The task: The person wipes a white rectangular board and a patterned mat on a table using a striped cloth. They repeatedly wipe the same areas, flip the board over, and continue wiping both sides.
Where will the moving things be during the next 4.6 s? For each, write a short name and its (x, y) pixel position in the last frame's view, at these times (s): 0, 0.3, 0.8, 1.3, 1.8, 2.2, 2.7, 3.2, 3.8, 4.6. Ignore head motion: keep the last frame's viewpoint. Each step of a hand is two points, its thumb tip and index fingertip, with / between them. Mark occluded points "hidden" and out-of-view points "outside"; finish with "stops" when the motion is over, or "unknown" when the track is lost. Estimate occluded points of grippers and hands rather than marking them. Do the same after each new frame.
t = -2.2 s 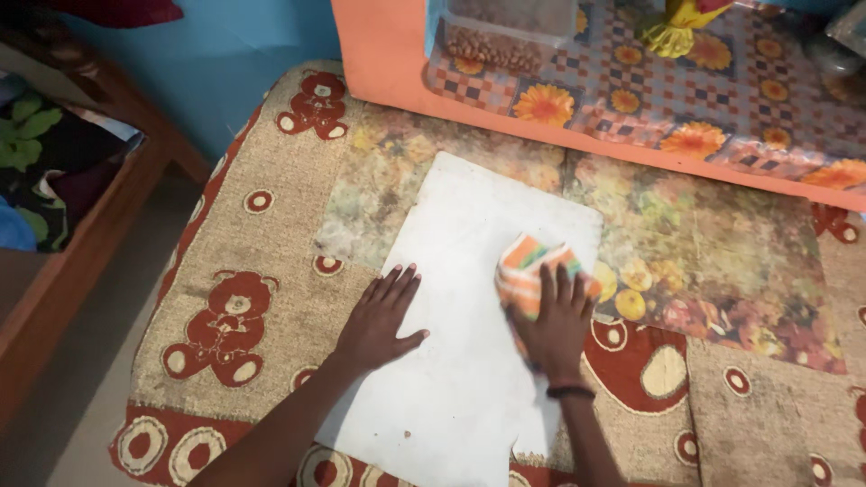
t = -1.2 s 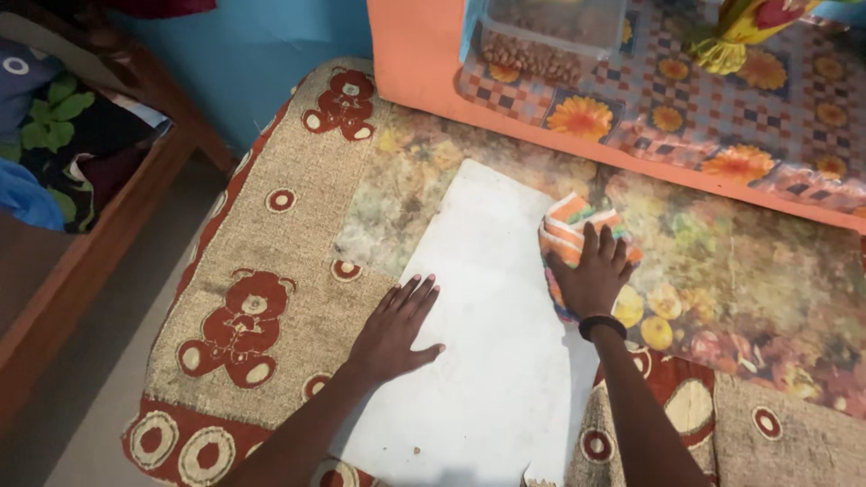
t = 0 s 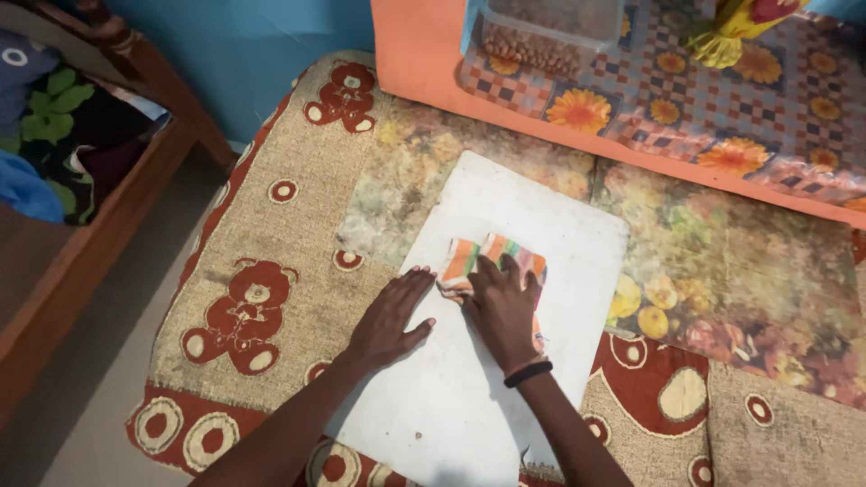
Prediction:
orange, green and white striped cloth: (498, 273) (480, 337) (513, 291) (558, 188) (495, 170) (541, 172) (427, 198) (336, 304) (352, 308) outside
left hand: (432, 324)/(431, 275) (421, 320)/(429, 282) (419, 332)/(430, 297) (427, 345)/(434, 312) (427, 344)/(437, 315) (427, 345)/(434, 315) (400, 377)/(406, 336) (378, 396)/(386, 349) (323, 474)/(361, 371) (343, 430)/(353, 398)
right hand: (468, 304)/(474, 282) (447, 359)/(452, 328) (484, 317)/(503, 279) (518, 199)/(561, 182) (475, 209)/(494, 175) (516, 209)/(543, 179) (435, 222)/(456, 179) (386, 340)/(398, 284) (401, 313)/(427, 265) (425, 464)/(492, 438)

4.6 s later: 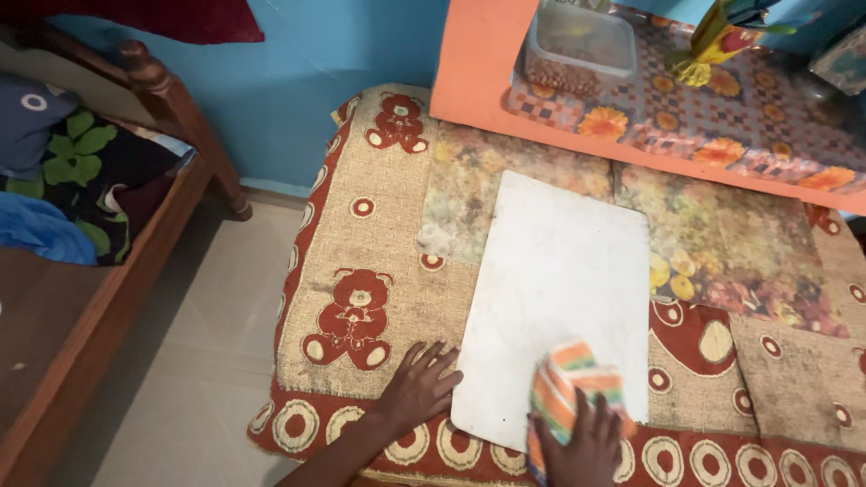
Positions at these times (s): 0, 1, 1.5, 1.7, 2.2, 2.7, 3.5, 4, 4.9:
orange, green and white striped cloth: (575, 399) (861, 467) (831, 456) stops
white mat with a faded patterned side: (558, 308) (719, 201) (668, 170) (714, 186) (633, 218) (622, 347) (633, 349) (633, 350) (591, 384)
left hand: (455, 402)/(458, 374) (606, 145)/(579, 151) (711, 97)/(676, 105) (761, 118)/(744, 121) (646, 127)/(630, 97) (533, 285)/(513, 260) (562, 329)/(534, 305) (535, 349)/(511, 304) (559, 277)/(562, 255)
right hand: (535, 415)/(583, 387) (793, 457)/(815, 437) (747, 372)/(784, 331) (676, 374)/(704, 336) (676, 314)/(667, 315) (703, 404)/(707, 394) (707, 431)/(702, 410) (706, 431)/(702, 409) (720, 442)/(716, 418)

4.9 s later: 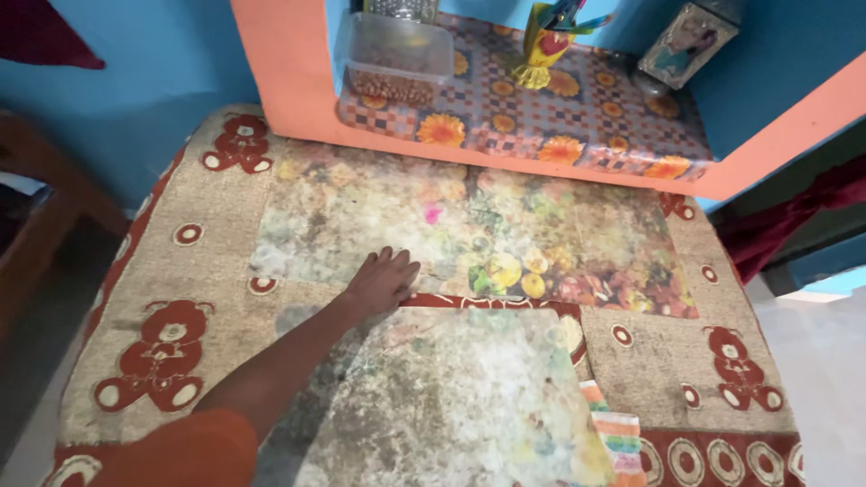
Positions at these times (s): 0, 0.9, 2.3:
white mat with a faded patterned side: (440, 406) (465, 456) (474, 396)
left hand: (408, 295)/(410, 272) (398, 406)/(388, 409) (397, 353)/(403, 342)
right hand: (583, 454)/(586, 428) (606, 478)/(582, 446) (554, 308)/(570, 292)

